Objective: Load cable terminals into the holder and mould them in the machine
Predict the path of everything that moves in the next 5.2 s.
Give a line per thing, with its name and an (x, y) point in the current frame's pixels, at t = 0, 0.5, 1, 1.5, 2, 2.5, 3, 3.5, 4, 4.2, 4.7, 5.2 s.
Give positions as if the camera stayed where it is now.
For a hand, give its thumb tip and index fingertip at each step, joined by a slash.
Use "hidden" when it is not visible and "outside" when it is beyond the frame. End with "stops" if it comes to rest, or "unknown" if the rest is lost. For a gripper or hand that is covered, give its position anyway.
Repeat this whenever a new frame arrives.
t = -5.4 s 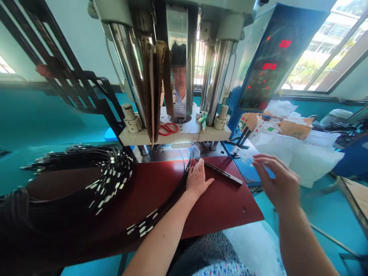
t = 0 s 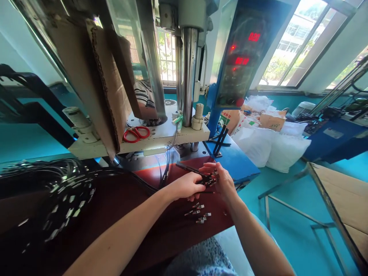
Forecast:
metal terminal holder bar: (194, 170) (194, 170) (199, 172) (205, 180) (204, 176) (203, 176) (204, 179) (201, 177) (204, 178) (204, 179) (202, 178) (198, 180)
bunch of black cables with terminals: (198, 182) (198, 191) (191, 192) (187, 192) (191, 201) (191, 199) (191, 193) (190, 192) (189, 187) (190, 187) (187, 188) (185, 190)
left hand: (205, 189)/(205, 190) (213, 189)/(212, 191) (204, 188)/(200, 186) (200, 189)/(195, 191) (206, 201)/(209, 203) (205, 196)/(203, 199) (203, 195)/(203, 194) (202, 192)/(202, 192) (204, 184)/(200, 185) (202, 185)/(200, 187) (199, 189)/(195, 190) (195, 191)/(190, 193)
right hand: (218, 160)/(206, 164) (209, 166)/(197, 167) (206, 170)/(202, 165) (215, 193)/(215, 194) (210, 181)/(207, 191) (206, 183)/(204, 193) (208, 184)/(205, 191) (204, 185)/(199, 189) (206, 185)/(203, 178) (206, 185)/(203, 178) (206, 186)/(202, 176) (203, 188)/(198, 179)

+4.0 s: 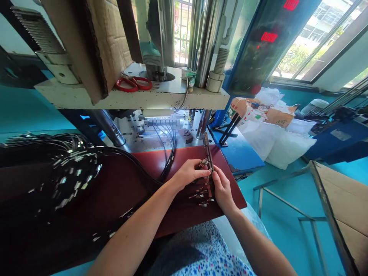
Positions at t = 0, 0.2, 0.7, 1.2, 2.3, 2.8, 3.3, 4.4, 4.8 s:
metal terminal holder bar: (210, 166) (210, 166) (207, 165) (204, 167) (205, 167) (202, 168) stops
bunch of black cables with terminals: (195, 172) (196, 173) (193, 173) (191, 174) (189, 178) (186, 179) (185, 181) (184, 182) (182, 182)
left hand: (211, 171)/(206, 171) (208, 172)/(206, 174) (205, 175)/(201, 176) (200, 177)/(196, 179) (203, 168)/(199, 173) (198, 161)/(195, 168) (201, 165)/(194, 168) (196, 165)/(193, 170) (188, 153)/(185, 156)
right hand: (213, 172)/(208, 165) (212, 172)/(209, 166) (212, 173)/(208, 164) (209, 175)/(204, 165) (210, 174)/(207, 165) (208, 174)/(205, 165) (209, 175)/(205, 166) (205, 178)/(202, 167) (207, 175)/(204, 166)

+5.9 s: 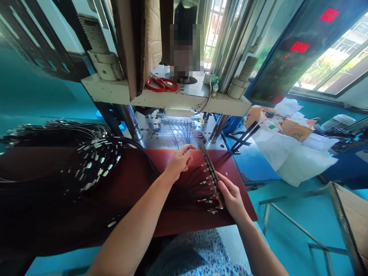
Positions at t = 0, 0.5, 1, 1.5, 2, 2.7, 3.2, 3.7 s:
left hand: (193, 150)/(196, 150) (203, 156)/(199, 163) (202, 158)/(197, 167) (189, 144)/(193, 148) (197, 154)/(198, 159) (204, 157)/(201, 158) (206, 155)/(202, 157) (197, 148)/(198, 150)

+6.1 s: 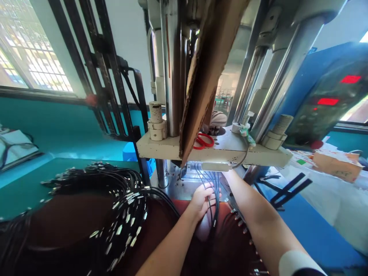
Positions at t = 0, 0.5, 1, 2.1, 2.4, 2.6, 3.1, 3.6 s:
metal terminal holder bar: hidden hidden (204, 173) (298, 248) outside stops
bunch of black cables with terminals: (213, 201) (210, 198) (228, 201) outside outside outside outside outside
clear plastic moulding runner: hidden hidden hidden (219, 208) (241, 208) (280, 216) outside outside
left hand: (215, 192)/(214, 184) (215, 189)/(213, 180) (225, 182)/(232, 185) (260, 255)/(267, 267) (286, 269)/outside outside outside outside

